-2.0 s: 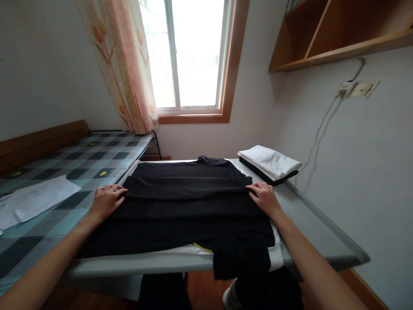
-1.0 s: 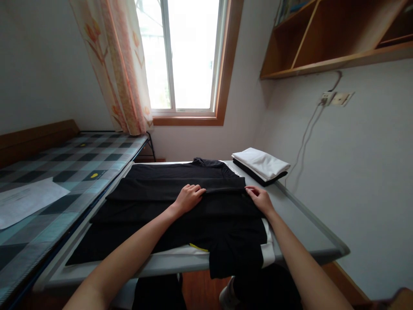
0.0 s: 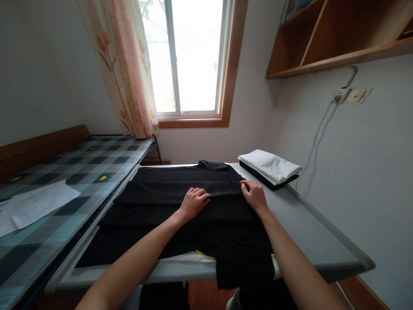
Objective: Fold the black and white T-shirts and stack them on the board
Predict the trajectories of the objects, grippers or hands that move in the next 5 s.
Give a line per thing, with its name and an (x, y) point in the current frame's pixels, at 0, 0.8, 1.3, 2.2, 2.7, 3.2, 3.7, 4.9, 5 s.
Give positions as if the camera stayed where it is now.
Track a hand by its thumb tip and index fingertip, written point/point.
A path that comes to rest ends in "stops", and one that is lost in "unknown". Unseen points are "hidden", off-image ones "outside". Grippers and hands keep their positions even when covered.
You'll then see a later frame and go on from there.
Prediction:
left hand: (209, 199)/(210, 197) (208, 197)/(208, 195) (208, 196)/(209, 194) (210, 200)/(209, 199) (208, 199)/(209, 197) (209, 201)/(209, 200) (211, 204)/(208, 202) (168, 189)/(165, 181) (167, 189)/(164, 181)
right hand: (242, 183)/(239, 184) (250, 193)/(248, 189) (251, 190)/(248, 188) (249, 189)/(250, 190) (247, 192)/(251, 193) (248, 193)/(251, 194) (249, 192)/(251, 194) (215, 188)/(216, 181) (217, 187)/(219, 181)

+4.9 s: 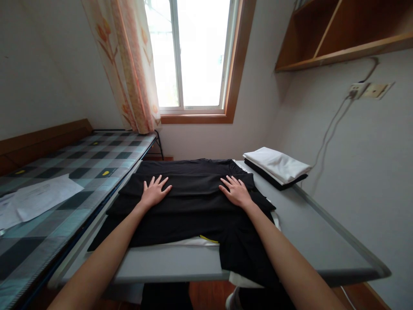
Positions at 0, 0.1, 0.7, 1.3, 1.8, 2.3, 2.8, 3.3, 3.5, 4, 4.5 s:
left hand: (171, 186)/(168, 178) (170, 186)/(167, 178) (170, 187)/(168, 180) (173, 191)/(174, 184) (170, 189)/(170, 182) (153, 183)/(149, 176) (154, 182)/(151, 177) (165, 188)/(165, 181) (166, 188)/(165, 181) unknown
right hand: (219, 187)/(221, 179) (222, 186)/(224, 179) (233, 183)/(237, 177) (230, 187)/(232, 180) (213, 185)/(215, 177) (230, 182)/(234, 176) (228, 182)/(230, 177) unknown

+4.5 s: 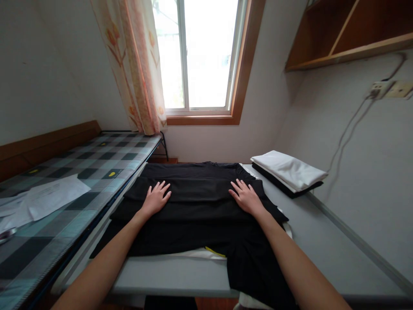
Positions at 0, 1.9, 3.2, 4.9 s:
plain black T-shirt: (199, 198) (200, 199) (214, 200) (214, 199)
left hand: (170, 192)/(170, 184) (150, 178)/(149, 174) (186, 202)/(185, 196) unknown
right hand: (230, 190)/(232, 182) (238, 189)/(240, 183) (201, 200)/(198, 194) (195, 203)/(188, 195)

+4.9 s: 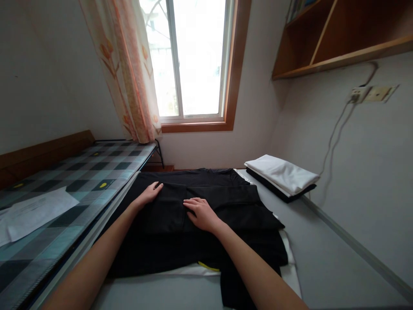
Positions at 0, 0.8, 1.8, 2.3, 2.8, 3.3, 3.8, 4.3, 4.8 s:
plain black T-shirt: (208, 208) (210, 209) (210, 208) (212, 208) (213, 206) (214, 205) (211, 205) (197, 211) (188, 207)
right hand: (188, 213)/(181, 205) (188, 214)/(181, 206) (197, 201)/(197, 192) (241, 195)/(245, 188) (248, 197)/(253, 193) (248, 194)/(249, 192) (249, 200)/(252, 201) (202, 181)/(208, 185) (201, 184)/(201, 181)

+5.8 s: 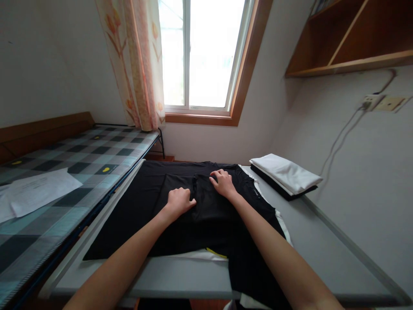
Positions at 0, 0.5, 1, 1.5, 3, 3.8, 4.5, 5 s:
plain black T-shirt: (195, 197) (196, 196) (196, 197) (196, 197) (212, 199) (208, 195) (213, 199) (216, 195)
left hand: (193, 199)/(187, 199) (197, 194)/(191, 197) (194, 191)/(193, 184) (176, 178)/(178, 174) (194, 180)/(203, 183) (197, 183)/(199, 173) (209, 193)/(210, 185) (196, 188)/(195, 185)
right hand: (210, 178)/(210, 176) (223, 185)/(227, 186) (220, 187)/(226, 184) (222, 189)/(226, 183) (224, 172)/(221, 165) (211, 192)/(210, 183) (222, 189)/(225, 198) (235, 189)/(236, 185)

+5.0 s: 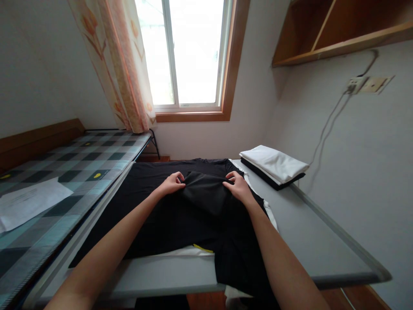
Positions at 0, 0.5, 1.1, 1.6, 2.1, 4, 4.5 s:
plain black T-shirt: (205, 191) (206, 193) (204, 192) (207, 193) (206, 194) (275, 158) (274, 157)
left hand: (185, 186)/(184, 183) (196, 174)/(191, 179) (193, 173)/(192, 177) (209, 192)/(211, 185) (215, 211)/(220, 206) (215, 198)/(214, 201) (216, 199)/(213, 202)
right hand: (223, 184)/(224, 180) (222, 182)/(221, 181) (208, 189)/(210, 179) (224, 181)/(228, 183) (225, 177)/(229, 182) (281, 164)/(280, 162) (267, 161)/(272, 154)

